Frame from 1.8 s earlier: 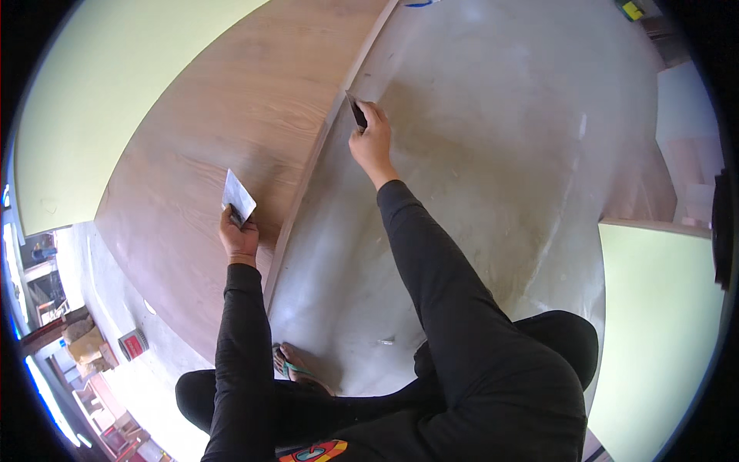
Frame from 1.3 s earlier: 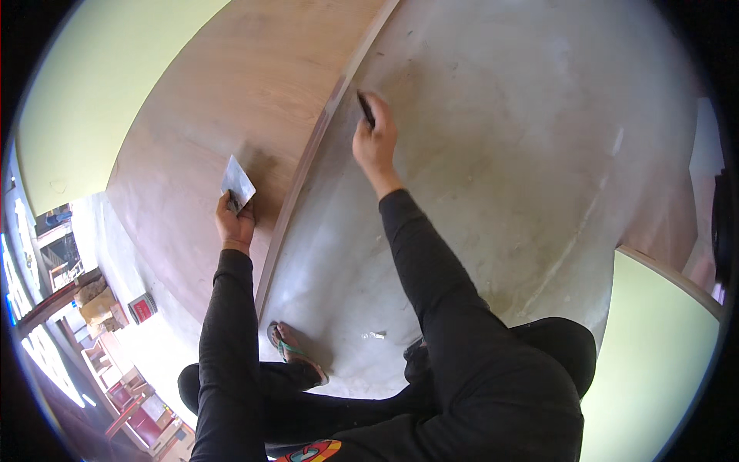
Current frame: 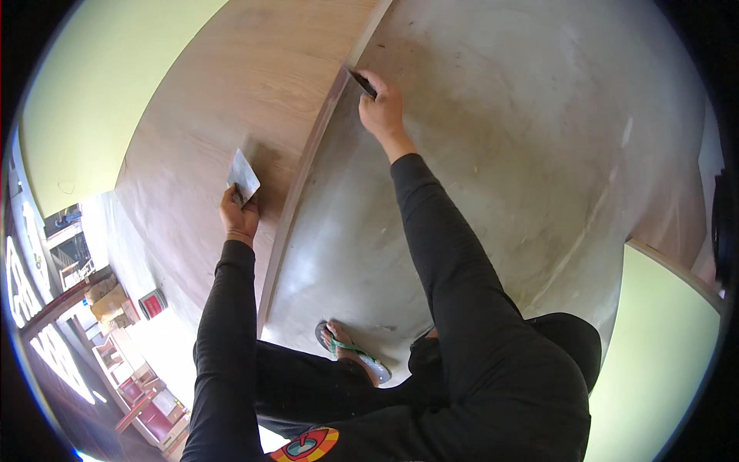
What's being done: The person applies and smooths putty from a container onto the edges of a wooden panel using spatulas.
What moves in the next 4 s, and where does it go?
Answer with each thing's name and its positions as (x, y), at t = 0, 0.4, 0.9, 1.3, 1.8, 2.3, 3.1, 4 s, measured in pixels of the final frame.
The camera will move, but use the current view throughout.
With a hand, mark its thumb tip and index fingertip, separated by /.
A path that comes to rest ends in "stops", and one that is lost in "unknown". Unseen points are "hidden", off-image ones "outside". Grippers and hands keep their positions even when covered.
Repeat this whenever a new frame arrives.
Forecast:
metal putty scraper with black grip: (242, 178) (243, 174) (244, 172) (244, 172) (245, 170) (286, 147) (236, 131) (242, 158)
metal putty scraper with black grip: (361, 83) (343, 140) (329, 116) (366, 72) (335, 159) (314, 162) (359, 136) (376, 58)
left hand: (230, 186)/(237, 176) (232, 181)/(238, 172) (232, 180)/(238, 170) (232, 180)/(238, 171) (233, 178)/(240, 169) (274, 150)/(276, 137) (215, 144)/(220, 133) (219, 169)/(230, 165)
right hand: (368, 94)/(357, 73) (349, 146)/(335, 128) (339, 127)/(333, 106) (373, 85)/(362, 66) (346, 166)/(329, 146) (320, 171)/(310, 146) (362, 148)/(348, 126) (377, 74)/(373, 50)

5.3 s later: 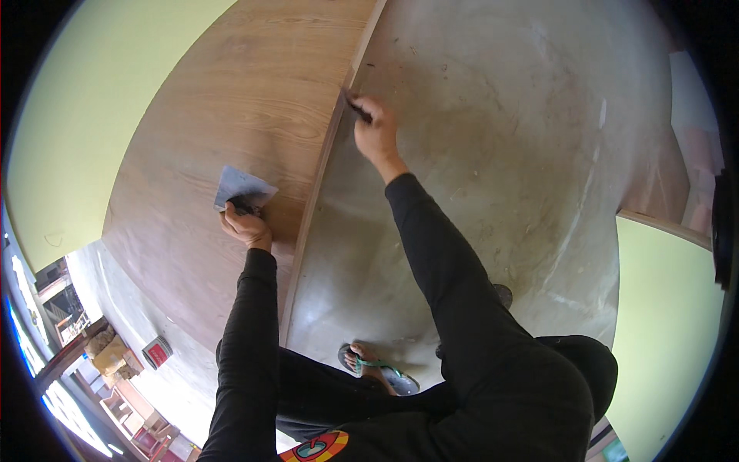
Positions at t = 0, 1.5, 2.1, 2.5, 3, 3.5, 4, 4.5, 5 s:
metal putty scraper with black grip: (242, 192) (242, 191) (248, 189) (249, 180) (293, 164) (235, 178) (198, 197) (267, 163) (263, 179)
metal putty scraper with black grip: (356, 106) (372, 74) (376, 71) (374, 127) (286, 176) (332, 179) (310, 227) (268, 142) (345, 174)
left hand: (224, 204)/(234, 199) (224, 203)/(232, 198) (227, 203)/(230, 197) (229, 198)/(237, 190) (270, 175)/(280, 157) (216, 191)/(216, 175) (187, 209)/(188, 193) (247, 181)/(255, 161) (240, 191)/(247, 180)
right hand: (364, 119)/(353, 101) (378, 88)/(371, 70) (383, 85)/(372, 65) (386, 142)/(372, 117) (318, 206)/(304, 144) (342, 200)/(315, 165) (347, 243)/(313, 226) (299, 145)/(276, 96) (362, 187)/(322, 160)

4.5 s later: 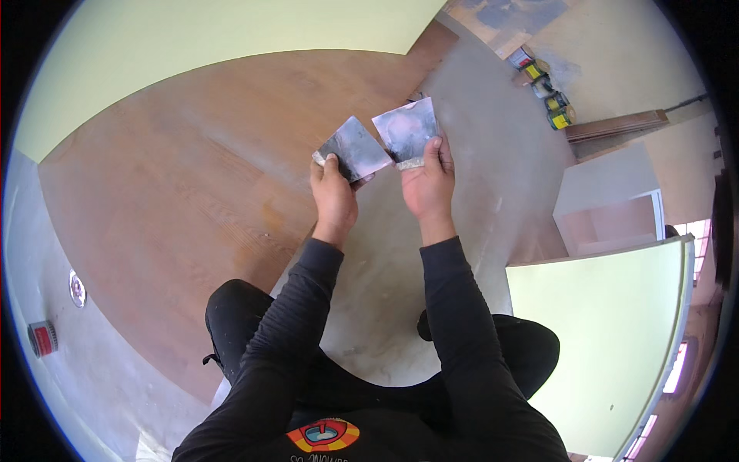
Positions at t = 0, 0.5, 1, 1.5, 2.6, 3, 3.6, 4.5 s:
metal putty scraper with black grip: (352, 150) (348, 157) (285, 161) (229, 201) (225, 201) (224, 202) (222, 204) (237, 197)
metal putty scraper with black grip: (408, 133) (412, 167) (391, 174) (379, 135) (376, 137) (366, 149) (363, 151) (372, 138)
left hand: (331, 154)/(338, 146) (328, 156)/(330, 154) (273, 164)/(272, 161) (218, 202)/(218, 199) (214, 201)/(212, 201) (213, 202)/(209, 202) (211, 204)/(204, 202) (224, 199)/(222, 198)
right hand: (437, 138)/(422, 120) (415, 177)/(407, 156) (392, 189)/(383, 176) (380, 144)/(382, 130) (373, 148)/(374, 134) (368, 153)/(369, 136) (367, 156)/(363, 140) (374, 146)/(371, 132)

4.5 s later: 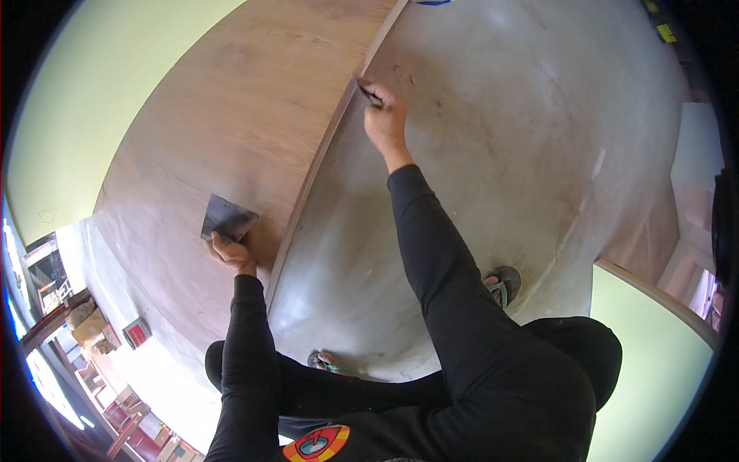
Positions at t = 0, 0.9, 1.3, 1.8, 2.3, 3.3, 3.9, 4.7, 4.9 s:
metal putty scraper with black grip: (227, 221) (249, 212) (187, 253) (162, 277) (158, 318) (181, 282) (209, 341) (214, 302) (208, 309)
metal putty scraper with black grip: (368, 92) (242, 266) (262, 280) (205, 381) (227, 377) (244, 391) (223, 391) (287, 333) (296, 317)
left hand: (210, 235)/(215, 226) (225, 221)/(233, 202) (174, 264)/(170, 246) (171, 274)/(157, 284) (155, 310)/(150, 320) (166, 288)/(167, 269) (180, 330)/(188, 322) (197, 305)/(196, 279) (196, 314)/(193, 288)
right hand: (375, 104)/(364, 84) (269, 295)/(255, 249) (272, 292)/(254, 271) (221, 389)/(197, 375) (235, 381)/(217, 368) (259, 399)/(241, 390) (234, 389)/(208, 380) (292, 341)/(310, 329) (309, 328)/(325, 316)

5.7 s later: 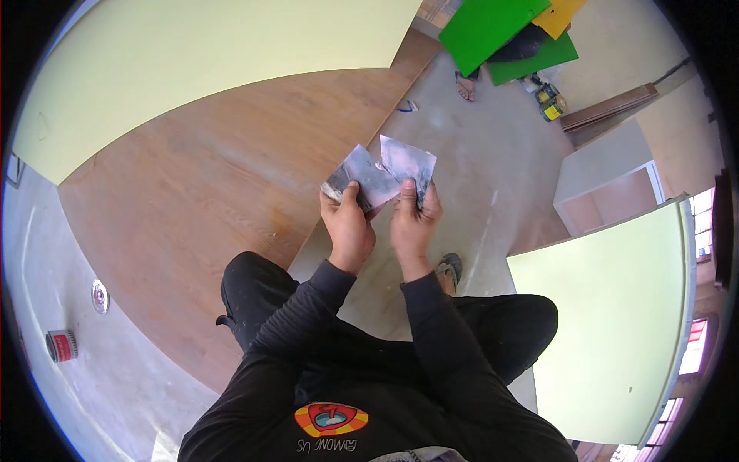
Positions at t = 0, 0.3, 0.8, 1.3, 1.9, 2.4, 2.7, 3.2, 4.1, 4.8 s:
metal putty scraper with black grip: (360, 179) (348, 179) (344, 178) (349, 169) (323, 159) (315, 172) (331, 198) (337, 168) (348, 173) (347, 180)
metal putty scraper with black grip: (408, 167) (388, 174) (389, 206) (396, 199) (413, 159) (321, 210) (347, 174) (391, 195) (386, 207) (383, 220)
left hand: (354, 182)/(345, 172) (344, 183)/(333, 174) (337, 178)/(327, 169) (337, 169)/(336, 163) (312, 162)/(323, 168) (315, 185)/(328, 183) (327, 171)/(348, 174) (329, 169)/(333, 167) (348, 180)/(341, 172) (343, 178)/(339, 170)
right hand: (406, 181)/(405, 172) (394, 180)/(393, 166) (395, 211)/(388, 192) (397, 223)/(384, 199) (414, 177)/(407, 149) (334, 236)/(311, 216) (356, 194)/(336, 169) (405, 179)/(400, 182) (398, 196)/(404, 207) (391, 212)/(402, 217)

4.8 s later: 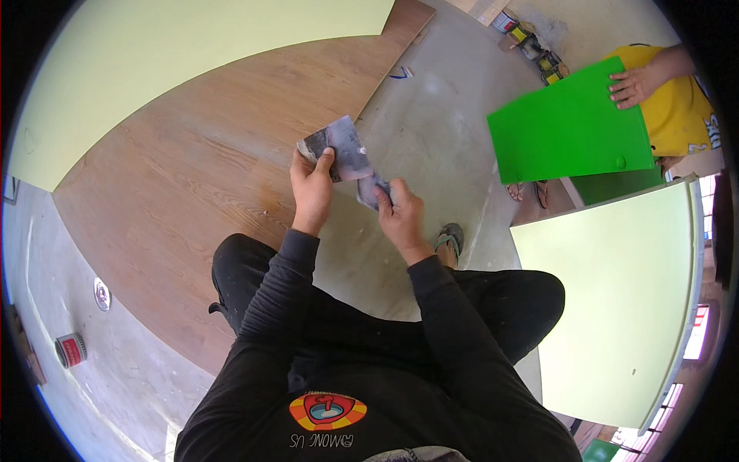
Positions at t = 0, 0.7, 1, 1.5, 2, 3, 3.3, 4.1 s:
metal putty scraper with black grip: (335, 150) (339, 164) (324, 158) (323, 159) (355, 183) (346, 174) (344, 176) (379, 189)
metal putty scraper with black grip: (375, 192) (394, 185) (404, 205) (413, 199) (390, 196) (412, 205) (415, 185) (406, 194)
left hand: (330, 149)/(326, 141) (337, 163)/(319, 157) (321, 157)/(312, 153) (319, 159)/(313, 154) (350, 178)/(349, 178) (339, 176)/(326, 168) (338, 174)/(335, 169) (360, 187)/(370, 180)
right hand: (383, 183)/(396, 188) (399, 181)/(408, 184) (408, 191)/(416, 192) (414, 193)/(424, 194) (400, 188)/(409, 188) (416, 188)/(426, 191) (421, 176)/(430, 182) (420, 185)/(413, 176)

